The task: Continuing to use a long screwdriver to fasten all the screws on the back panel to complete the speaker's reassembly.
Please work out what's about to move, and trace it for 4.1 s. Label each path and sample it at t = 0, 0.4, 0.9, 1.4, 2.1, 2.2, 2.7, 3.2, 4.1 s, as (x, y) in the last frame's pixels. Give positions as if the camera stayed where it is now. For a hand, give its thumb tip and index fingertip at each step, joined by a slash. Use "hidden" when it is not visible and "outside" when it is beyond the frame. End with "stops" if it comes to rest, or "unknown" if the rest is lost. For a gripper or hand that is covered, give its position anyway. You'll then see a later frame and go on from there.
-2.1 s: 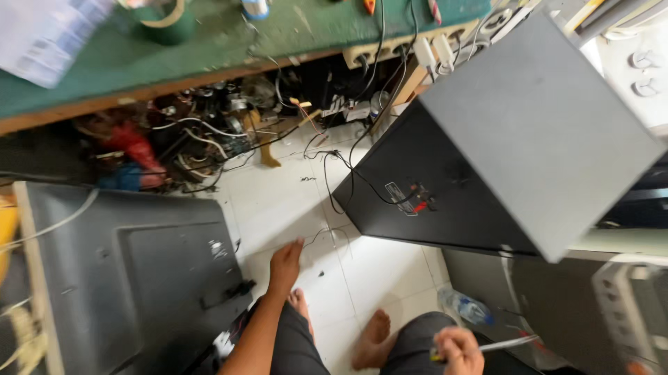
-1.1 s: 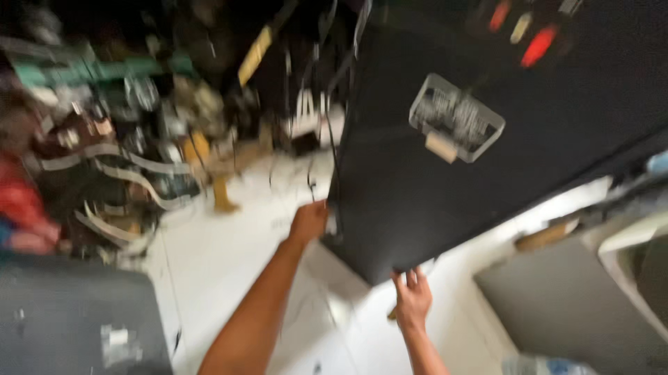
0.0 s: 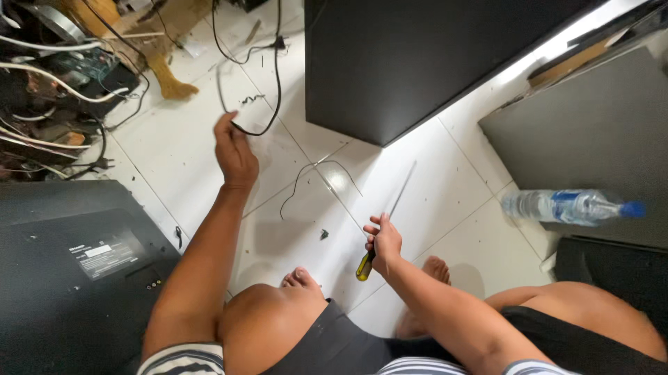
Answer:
long screwdriver with yellow and black handle: (387, 221) (369, 242) (338, 211) (350, 218) (349, 217) (348, 218) (348, 219) (349, 218) (347, 213)
small clear plastic cup of screws: (282, 136) (264, 159) (245, 183) stops
black power cord: (250, 132) (276, 90) stops
left hand: (234, 130)/(235, 113) (243, 162)/(239, 162) (303, 153)/(307, 159) (337, 142)/(336, 153) (334, 141)/(334, 153) (340, 145)/(338, 155) (369, 160)/(368, 157) (368, 157)/(366, 156) (359, 181)/(356, 185)
right hand: (387, 218)/(374, 224) (370, 244)/(355, 253) (345, 228)/(339, 232) (354, 227)/(343, 232) (350, 228)/(343, 230) (349, 226)/(341, 231) (349, 222)/(345, 226) (351, 219)/(347, 224) (342, 217)/(339, 222)

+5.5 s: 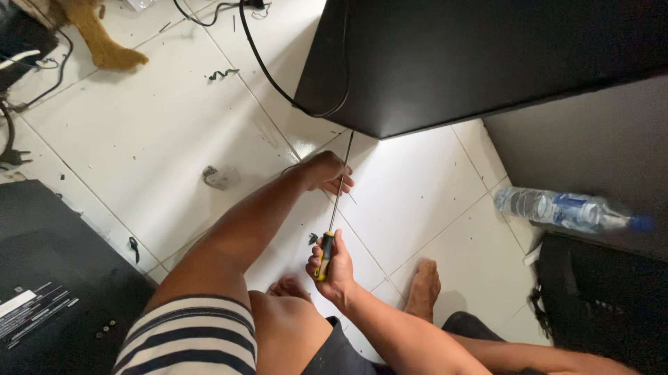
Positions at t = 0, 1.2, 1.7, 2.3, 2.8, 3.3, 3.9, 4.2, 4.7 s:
long screwdriver with yellow and black handle: (334, 211) (332, 210) (334, 213) (337, 211) (333, 210) (335, 211) (339, 210) (334, 207) (321, 200)
left hand: (351, 176)/(350, 178) (339, 176)/(348, 184) (347, 191)/(347, 195) (354, 192)/(344, 196) (344, 188)/(345, 187) (348, 188)/(343, 186) (346, 185)/(339, 181) (311, 236)/(309, 239) (316, 265)/(302, 254)
right hand: (340, 234)/(320, 246) (337, 233)/(320, 245) (330, 235)/(326, 245) (344, 236)/(318, 247) (329, 231)/(323, 251) (332, 229)/(319, 241) (340, 227)/(322, 242) (331, 211)/(319, 238) (293, 235)/(309, 238)

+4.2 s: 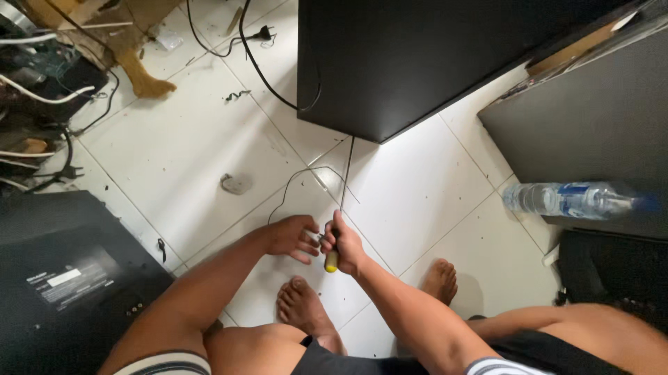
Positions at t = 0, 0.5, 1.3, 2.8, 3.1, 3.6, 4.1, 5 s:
left hand: (321, 235)/(320, 240) (327, 264)/(314, 256) (335, 267)/(312, 230) (336, 261)/(328, 262) (326, 256)/(328, 248) (334, 261)/(311, 242) (341, 264)/(320, 245) (344, 262)/(318, 233)
right hand: (338, 212)/(328, 237) (304, 236)/(320, 239) (328, 232)/(325, 227) (324, 228)/(318, 220) (317, 232)/(318, 220) (317, 234)/(326, 230) (318, 236)/(324, 228) (330, 223)/(328, 224)

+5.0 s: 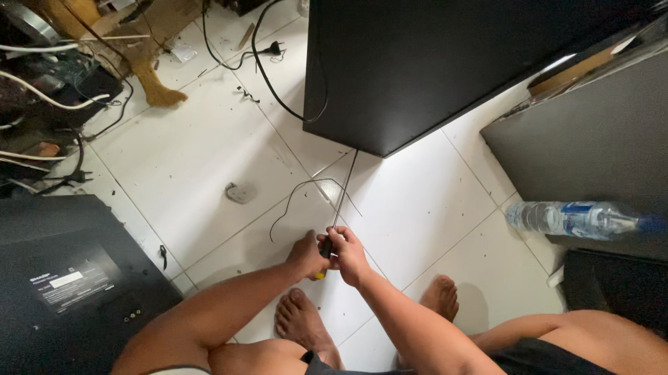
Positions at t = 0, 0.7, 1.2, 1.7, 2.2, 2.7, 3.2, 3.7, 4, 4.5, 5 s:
small clear plastic cup of screws: (239, 193) (239, 193) (239, 193) (247, 184) (255, 177) (258, 175) (270, 192) (269, 193) (274, 194) (252, 182) (259, 181)
left hand: (345, 272)/(319, 242) (339, 290)/(327, 225) (238, 159)/(241, 158) (260, 183)/(260, 177) (249, 183)/(257, 181) (261, 183)/(264, 182) (273, 196)/(276, 192) (269, 199)/(260, 193) (273, 201)/(265, 196) (250, 191)/(244, 195) (254, 180)/(254, 184)
right hand: (331, 233)/(330, 234) (337, 224)/(332, 234) (346, 211)/(335, 226) (349, 210)/(334, 222) (344, 208)/(339, 214) (348, 204)/(339, 212) (350, 204)/(341, 214) (355, 201)/(342, 214) (353, 199)/(342, 214) (349, 208)/(342, 228) (332, 230)/(338, 232)

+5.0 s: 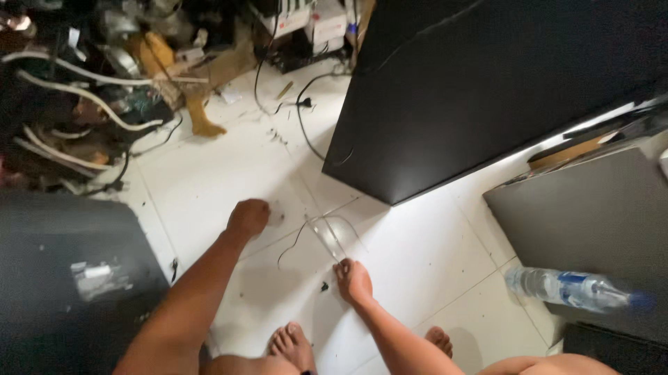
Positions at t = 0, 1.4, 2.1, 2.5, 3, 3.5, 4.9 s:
long screwdriver with yellow and black handle: (342, 257) (332, 281) stops
small clear plastic cup of screws: (274, 214) (332, 228) (324, 216) (339, 226) (339, 235) (339, 238) (266, 215)
left hand: (270, 212)/(269, 216) (309, 215)/(307, 222) (316, 207)/(326, 214) (330, 214)/(340, 218) (327, 230)/(335, 235) (325, 234)/(332, 233) (262, 203)/(264, 204)
right hand: (334, 271)/(340, 274) (347, 234)/(339, 226) (352, 222)/(354, 216) (346, 232)/(339, 227) (341, 238)/(341, 229) (351, 247)/(346, 246) (345, 229)/(340, 227)

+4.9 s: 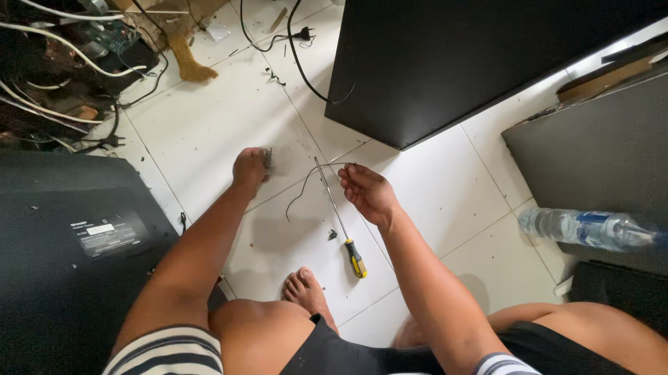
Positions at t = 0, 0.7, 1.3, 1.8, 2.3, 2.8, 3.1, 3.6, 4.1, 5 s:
long screwdriver with yellow and black handle: (341, 222) (341, 222) (343, 221) (359, 224) (385, 229) (429, 237) (443, 239) (456, 251) (453, 243) (438, 236)
left hand: (263, 150)/(266, 151) (313, 158)/(332, 169) (313, 153)/(318, 146) (270, 80)/(283, 78) (285, 108)/(291, 104) (350, 111)/(358, 122) (406, 107)/(409, 116) (505, 91)/(512, 107) (528, 76)/(519, 99) (490, 159)/(487, 169)
right hand: (350, 173)/(346, 171) (342, 181)/(342, 177) (342, 251)/(345, 237) unknown

